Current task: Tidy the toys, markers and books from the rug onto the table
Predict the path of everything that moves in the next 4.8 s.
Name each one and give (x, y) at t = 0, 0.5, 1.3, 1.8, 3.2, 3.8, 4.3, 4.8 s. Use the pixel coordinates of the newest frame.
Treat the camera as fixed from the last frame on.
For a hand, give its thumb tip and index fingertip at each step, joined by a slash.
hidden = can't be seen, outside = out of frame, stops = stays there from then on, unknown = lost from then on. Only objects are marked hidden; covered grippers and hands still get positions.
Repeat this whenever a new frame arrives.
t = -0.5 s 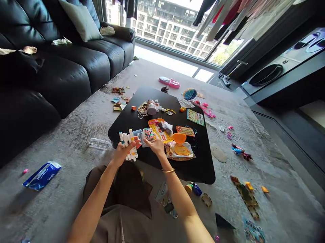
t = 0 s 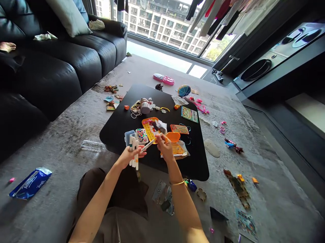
bunch of white markers: (134, 151) (125, 153) (125, 155) (132, 154) (127, 153) (132, 155) (127, 156) (128, 155)
left hand: (142, 149)/(144, 147) (132, 149)/(134, 144) (131, 152)/(134, 145) (142, 154)/(144, 151) (133, 146)/(138, 145) (139, 152)/(145, 153) (134, 151)/(139, 149) (135, 150)/(140, 149)
right hand: (157, 136)/(154, 139) (157, 134)/(156, 133) (145, 137)/(142, 135) (136, 149)/(135, 150) (143, 134)/(141, 132) (142, 141)/(142, 144) (152, 132)/(151, 131) (143, 133)/(143, 134)

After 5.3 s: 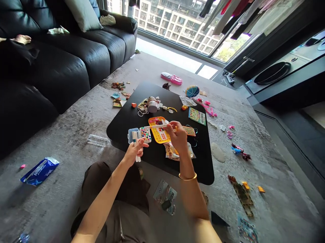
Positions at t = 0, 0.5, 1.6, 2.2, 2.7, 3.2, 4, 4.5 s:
bunch of white markers: (137, 149) (147, 125) (135, 130) (147, 133) (148, 130) (149, 129) hidden hidden
left hand: (143, 140)/(146, 139) (151, 127)/(150, 128) (140, 125)/(146, 127) (152, 132)/(150, 133) (152, 130)/(151, 121) (149, 128)/(151, 127) (150, 145)/(146, 122) (150, 130)/(151, 119)
right hand: (165, 126)/(165, 126) (154, 135)/(152, 133) (173, 128)/(168, 130) (175, 125)/(172, 125) (155, 130)/(155, 125) (159, 127)/(151, 130) (149, 135)/(150, 137) (155, 130)/(151, 131)

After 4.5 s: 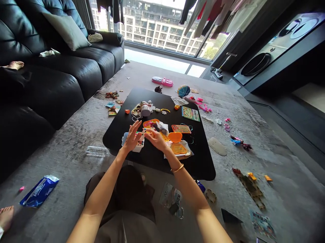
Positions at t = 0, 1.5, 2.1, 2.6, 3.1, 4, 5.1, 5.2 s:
clear plastic marker box: (138, 143) (139, 145) (138, 141) (137, 135) (130, 122) stops
crumpled white tissue: (163, 127) (163, 127) (163, 127) (163, 127) (156, 129) (138, 144) stops
left hand: (142, 133)/(141, 122) (140, 138)/(140, 130) (135, 132)/(135, 130) (140, 142)/(143, 134) (138, 136)/(138, 125) (138, 144)/(136, 145) stops
right hand: (146, 133)/(143, 134) (144, 137)/(144, 137) (149, 138)/(141, 139) (158, 129)/(160, 128) (155, 132)/(156, 132) unknown

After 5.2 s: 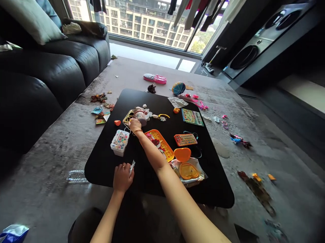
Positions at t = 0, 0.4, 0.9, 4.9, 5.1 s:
crumpled white tissue: (132, 166) (132, 168) (129, 174) (162, 230) (173, 235)
left hand: (132, 168)/(130, 170) (132, 168)/(129, 169) (131, 171)/(131, 163) (151, 217)/(152, 211) (166, 242)/(168, 240)
right hand: (129, 123)/(131, 123) (131, 122)/(130, 122) (128, 169)/(128, 171) outside/(181, 240) outside/(176, 234)

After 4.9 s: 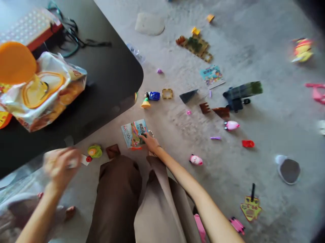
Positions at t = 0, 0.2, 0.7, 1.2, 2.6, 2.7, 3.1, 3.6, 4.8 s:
crumpled white tissue: (76, 162) (86, 158) (113, 145) hidden hidden hidden hidden hidden hidden
orange toy knife: (136, 148) (137, 148) (130, 131) outside stops
dark green square tile: (143, 138) (142, 138) (154, 127) (133, 114) (140, 138) (142, 135) (159, 130) (212, 112) (212, 111)
brown square tile: (113, 151) (113, 151) hidden hidden hidden (112, 155) (139, 128) hidden hidden
left hand: (81, 155)/(80, 150) (128, 150)/(131, 146) (118, 140)/(119, 139) unknown
right hand: (145, 144)/(141, 137) (141, 144)/(139, 136) (153, 123)/(152, 124) (132, 110)/(134, 112) (140, 136)/(139, 137) (142, 132)/(142, 134) (161, 125)/(156, 127) (216, 106)/(218, 110) (174, 125)/(168, 127)

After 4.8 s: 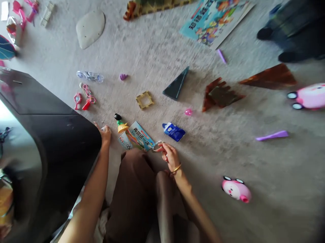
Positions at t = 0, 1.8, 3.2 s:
left hand: (106, 127)/(104, 125) (122, 102)/(123, 98) (25, 167)/(32, 172)
right hand: (162, 144)/(158, 146) (182, 145)/(184, 146) (10, 124)/(19, 124)

